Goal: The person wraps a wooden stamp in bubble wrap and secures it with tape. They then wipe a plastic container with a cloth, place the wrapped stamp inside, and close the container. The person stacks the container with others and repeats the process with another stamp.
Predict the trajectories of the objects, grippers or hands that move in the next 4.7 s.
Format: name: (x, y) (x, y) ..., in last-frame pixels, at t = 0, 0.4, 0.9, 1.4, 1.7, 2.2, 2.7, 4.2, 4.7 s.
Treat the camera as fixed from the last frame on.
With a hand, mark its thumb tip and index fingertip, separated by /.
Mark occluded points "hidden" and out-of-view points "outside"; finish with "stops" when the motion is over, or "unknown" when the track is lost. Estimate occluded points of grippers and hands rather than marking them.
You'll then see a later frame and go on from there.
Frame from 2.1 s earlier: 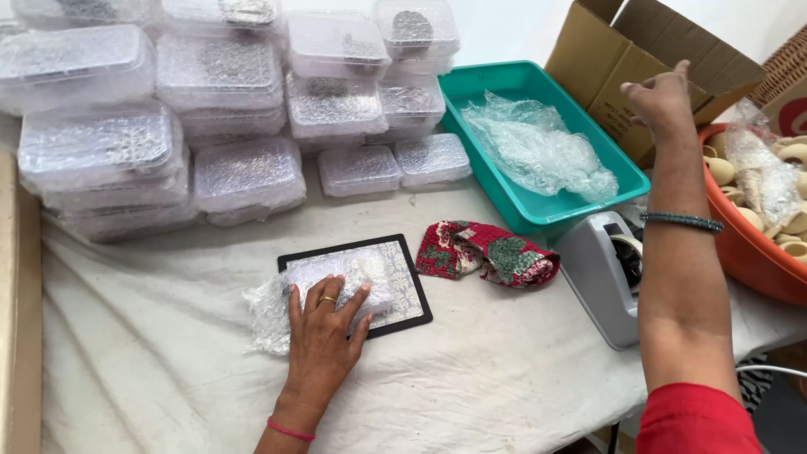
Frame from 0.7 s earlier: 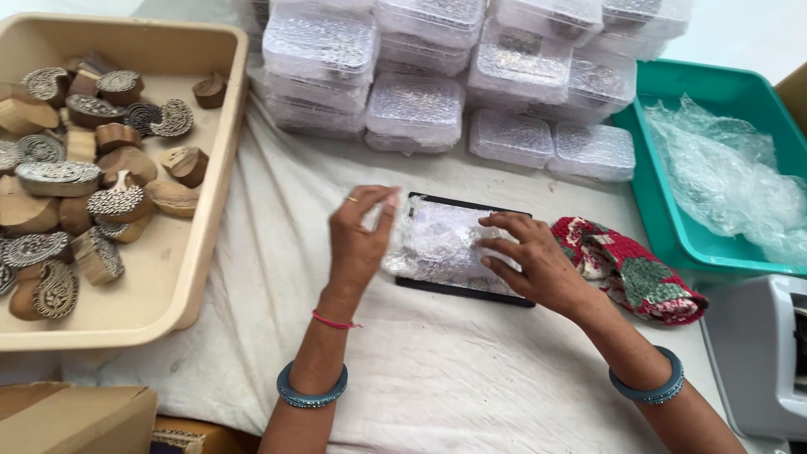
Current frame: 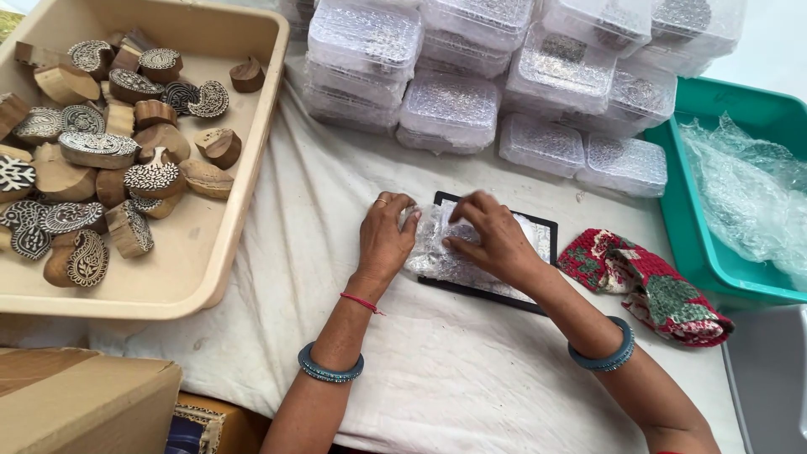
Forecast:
left hand: (417, 217)/(412, 210) (407, 202)/(410, 195) (411, 244)/(405, 232) (408, 219)/(412, 223) (407, 215)/(412, 223) (405, 213)/(408, 225) (418, 200)/(423, 219) (444, 242)/(432, 211) (449, 242)/(438, 204)
right hand: (445, 243)/(455, 221) (435, 237)/(432, 211) (436, 235)/(435, 223) (435, 251)/(433, 234) (452, 239)/(442, 213) (453, 246)/(437, 228) (439, 247)/(438, 233) (451, 234)/(443, 214) (462, 213)/(464, 203)

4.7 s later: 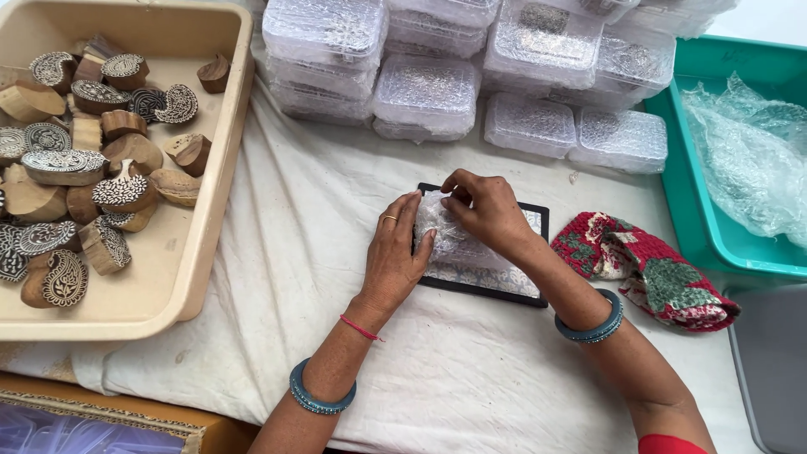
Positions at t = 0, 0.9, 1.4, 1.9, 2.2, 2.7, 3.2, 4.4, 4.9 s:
left hand: (433, 232)/(420, 194) (437, 231)/(438, 202) (433, 260)/(428, 191) (392, 210)/(395, 210) (389, 209)/(392, 214) (412, 221)/(399, 198) (413, 230)/(400, 192) (402, 205)/(391, 211) (407, 208)/(389, 180)
right hand: (445, 201)/(448, 190) (492, 229)/(483, 197) (472, 250)/(463, 216) (454, 251)/(461, 202) (416, 243)/(421, 210) (424, 222)/(435, 212) (425, 214)/(438, 210) (420, 234)/(416, 220) (425, 239)/(416, 213)

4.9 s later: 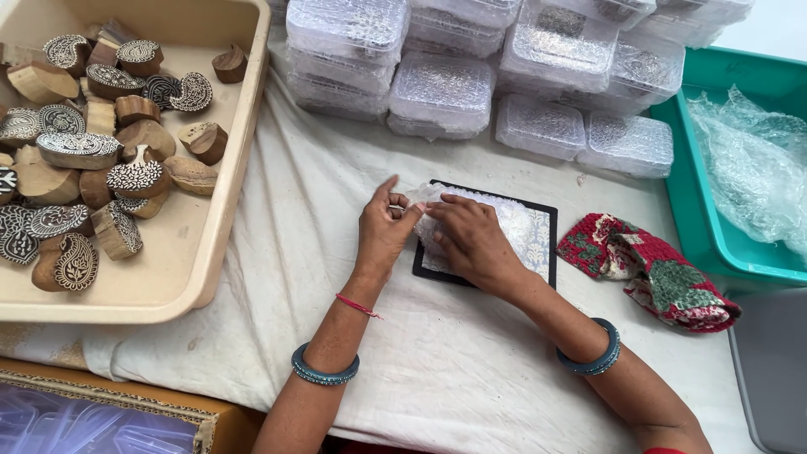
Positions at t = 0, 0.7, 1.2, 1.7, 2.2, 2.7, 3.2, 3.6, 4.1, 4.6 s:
left hand: (418, 206)/(401, 178) (431, 216)/(429, 193) (434, 229)/(427, 182) (440, 226)/(422, 189) (442, 227)/(448, 213) (439, 230)/(450, 219) (447, 227)/(454, 219) (450, 229)/(455, 196) (451, 231)/(459, 201) (453, 231)/(463, 212)
right hand: (436, 237)/(428, 212) (447, 228)/(442, 195) (454, 226)/(440, 187) (459, 210)/(455, 204) (464, 218)/(451, 206) (478, 211)/(474, 196) (468, 236)/(464, 220) (467, 237)/(466, 221) (470, 236)/(459, 206) (470, 255)/(461, 227)

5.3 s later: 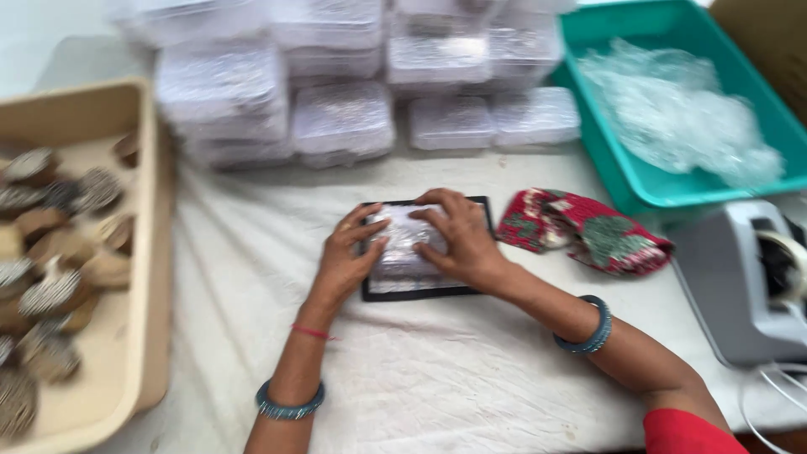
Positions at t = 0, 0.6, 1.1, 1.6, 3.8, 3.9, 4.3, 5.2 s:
bubble-wrapped plastic container: (419, 241) (419, 240) (416, 238) (414, 240) (419, 228) (417, 228) (411, 226) (408, 226)
strip of clear tape: hidden hidden (802, 314) (801, 310) hidden hidden hidden (489, 241)
left hand: (384, 242)/(389, 223) (387, 242)/(386, 225) (386, 241)/(384, 223) (385, 242)/(384, 224) (390, 229)/(389, 209) (389, 229)/(387, 210) (384, 227)/(383, 208) (382, 226)/(379, 206)
right hand: (415, 249)/(412, 216) (777, 283)/(787, 281) outside outside unknown

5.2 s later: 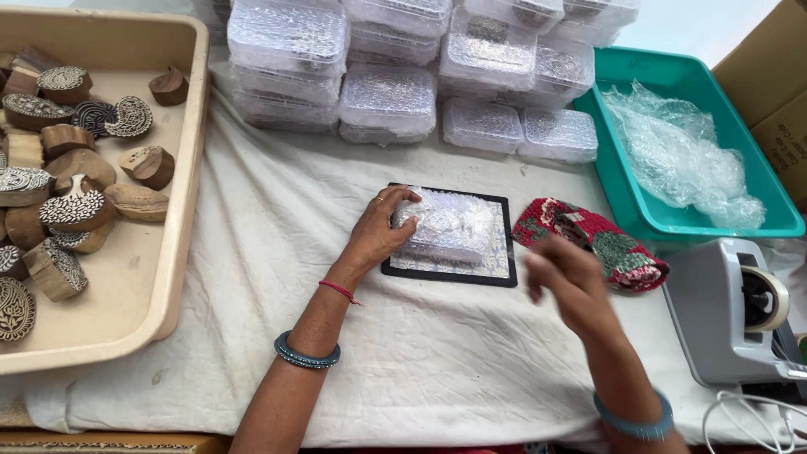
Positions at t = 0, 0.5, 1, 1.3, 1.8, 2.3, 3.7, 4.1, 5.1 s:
strip of clear tape: (530, 252) (422, 200) (422, 206) (426, 208) (441, 215) (474, 210) hidden hidden hidden
strip of clear tape: hidden hidden hidden hidden hidden hidden hidden (780, 363) (798, 406)
right hand: (536, 259)/(533, 268) (418, 203)/(436, 215) (419, 212)/(435, 214) (422, 216)/(446, 212) (436, 224)/(466, 222) (490, 204)/(505, 210) outside (792, 370)/(785, 369) (805, 406)/(800, 416)

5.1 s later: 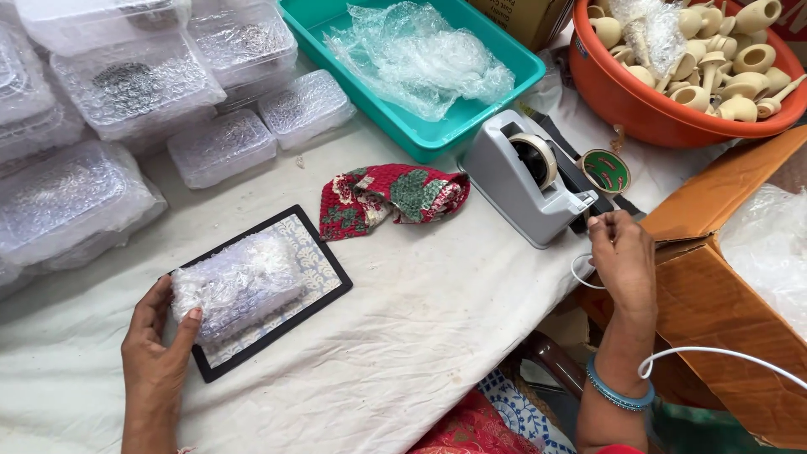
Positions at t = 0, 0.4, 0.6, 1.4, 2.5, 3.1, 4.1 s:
strip of clear tape: (591, 217) (591, 208) (603, 192) hidden (218, 281) hidden hidden
left hand: (200, 310)/(169, 280) (200, 303)/(170, 274) (205, 296)/(171, 266) (197, 294)/(164, 264) (198, 297)/(162, 266) (194, 294)/(162, 265) (207, 295)/(173, 273)
right hand: (593, 215)/(597, 222) (594, 212)/(598, 223) (602, 194)/(599, 203) (567, 218)/(565, 220) (217, 290)/(242, 268) (271, 219)/(286, 189) (296, 272)/(275, 219)

